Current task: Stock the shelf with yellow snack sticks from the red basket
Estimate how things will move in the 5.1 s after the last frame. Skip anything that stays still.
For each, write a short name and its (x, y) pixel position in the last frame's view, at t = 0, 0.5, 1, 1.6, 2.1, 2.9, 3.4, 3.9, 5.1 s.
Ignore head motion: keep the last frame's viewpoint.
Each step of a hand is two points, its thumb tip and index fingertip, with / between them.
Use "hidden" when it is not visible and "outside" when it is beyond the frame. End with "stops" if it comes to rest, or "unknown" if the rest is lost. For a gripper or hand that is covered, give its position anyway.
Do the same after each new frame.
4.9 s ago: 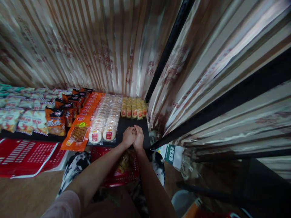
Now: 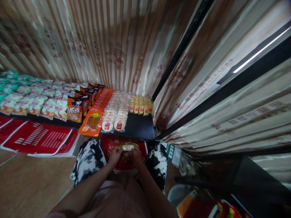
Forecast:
yellow wrapped snack stick: (128, 147) (129, 148) (130, 147) (132, 147) (130, 148) (132, 148) (133, 147) (132, 148) (137, 142)
left hand: (120, 149)/(121, 151) (124, 150)/(122, 148) (126, 147)/(125, 145) (128, 147)/(128, 145) (128, 145)/(128, 146) (129, 142)/(129, 144) (130, 141)/(131, 143) (129, 140)/(130, 142) (134, 147)/(134, 147)
right hand: (131, 149)/(131, 147) (132, 149)/(133, 148) (134, 150)/(134, 151) (136, 150)/(137, 146) (133, 150)/(131, 150) (131, 153)/(131, 147) (134, 152)/(133, 147) (137, 151)/(136, 147) (139, 138)/(141, 135)

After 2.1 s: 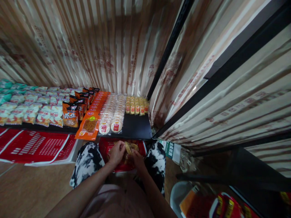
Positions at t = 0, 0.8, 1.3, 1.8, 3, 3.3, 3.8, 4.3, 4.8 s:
yellow wrapped snack stick: (128, 149) (129, 148) (131, 148) (130, 148) (134, 142) (135, 138) (138, 128) (141, 122) (144, 117)
left hand: (125, 146)/(125, 147) (126, 143)/(127, 145) (128, 142)/(128, 144) (127, 141)/(127, 143) (132, 147)/(132, 147) (132, 143)/(133, 143) (135, 133)/(136, 133) (139, 127)/(140, 125) (142, 122)/(143, 121)
right hand: (132, 151)/(130, 150) (129, 153)/(129, 147) (132, 152)/(131, 147) (135, 151)/(134, 147) (136, 138)/(138, 135) (137, 137)/(140, 132) (140, 134)/(140, 130) (142, 129)/(143, 124) (144, 125)/(145, 120)

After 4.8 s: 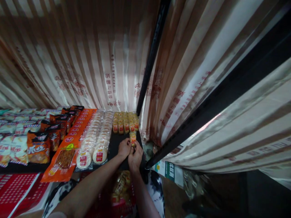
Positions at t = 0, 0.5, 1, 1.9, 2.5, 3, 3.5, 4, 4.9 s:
yellow wrapped snack stick: (133, 138) (136, 131) (137, 129) stops
left hand: (131, 144)/(132, 142) (134, 137)/(136, 135) (137, 133)/(137, 134) (134, 133)/(136, 132) (130, 136)/(132, 132) (129, 137)/(131, 132) stops
right hand: (133, 149)/(134, 142) (135, 143)/(137, 135) (133, 139)/(138, 132) (133, 140)/(135, 132) stops

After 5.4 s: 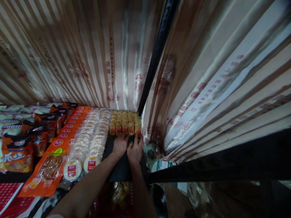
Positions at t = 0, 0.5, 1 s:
left hand: (128, 141)/(129, 135) (130, 142)/(131, 137) (132, 155)/(132, 153)
right hand: (133, 143)/(136, 133) (133, 143)/(136, 134) (134, 156)/(132, 146)

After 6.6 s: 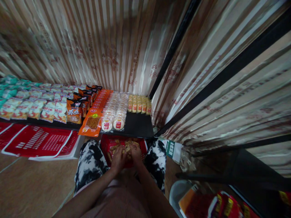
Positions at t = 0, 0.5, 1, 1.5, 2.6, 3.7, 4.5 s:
yellow wrapped snack stick: (127, 149) (127, 150) (127, 148) (128, 147) (128, 145) (128, 141) (135, 128)
left hand: (125, 152)/(126, 149) (126, 155)/(128, 150) (127, 152)/(127, 148) (124, 149)/(125, 148) (125, 142)/(122, 139) (127, 136)/(126, 134) (130, 130)/(131, 125)
right hand: (130, 144)/(131, 144) (131, 144)/(131, 143) (131, 142)/(131, 142) (130, 142)/(131, 143) (133, 142)/(131, 143) (128, 142)/(128, 140) (135, 131)/(135, 129)

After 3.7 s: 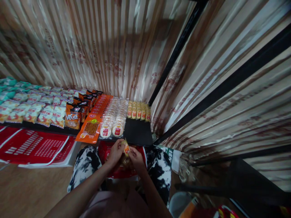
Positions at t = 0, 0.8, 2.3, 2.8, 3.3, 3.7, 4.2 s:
yellow wrapped snack stick: (127, 149) (134, 135) (130, 116) stops
left hand: (125, 143)/(125, 141) (130, 137)/(130, 132) (136, 121)/(136, 119) (137, 120)/(136, 118) (135, 121)/(137, 119) (135, 121)/(135, 119) unknown
right hand: (127, 150)/(127, 148) (134, 138)/(134, 137) (133, 123)/(131, 120) (133, 122)/(131, 119) (133, 122)/(132, 119) (133, 123)/(131, 120) (135, 126)/(132, 123)

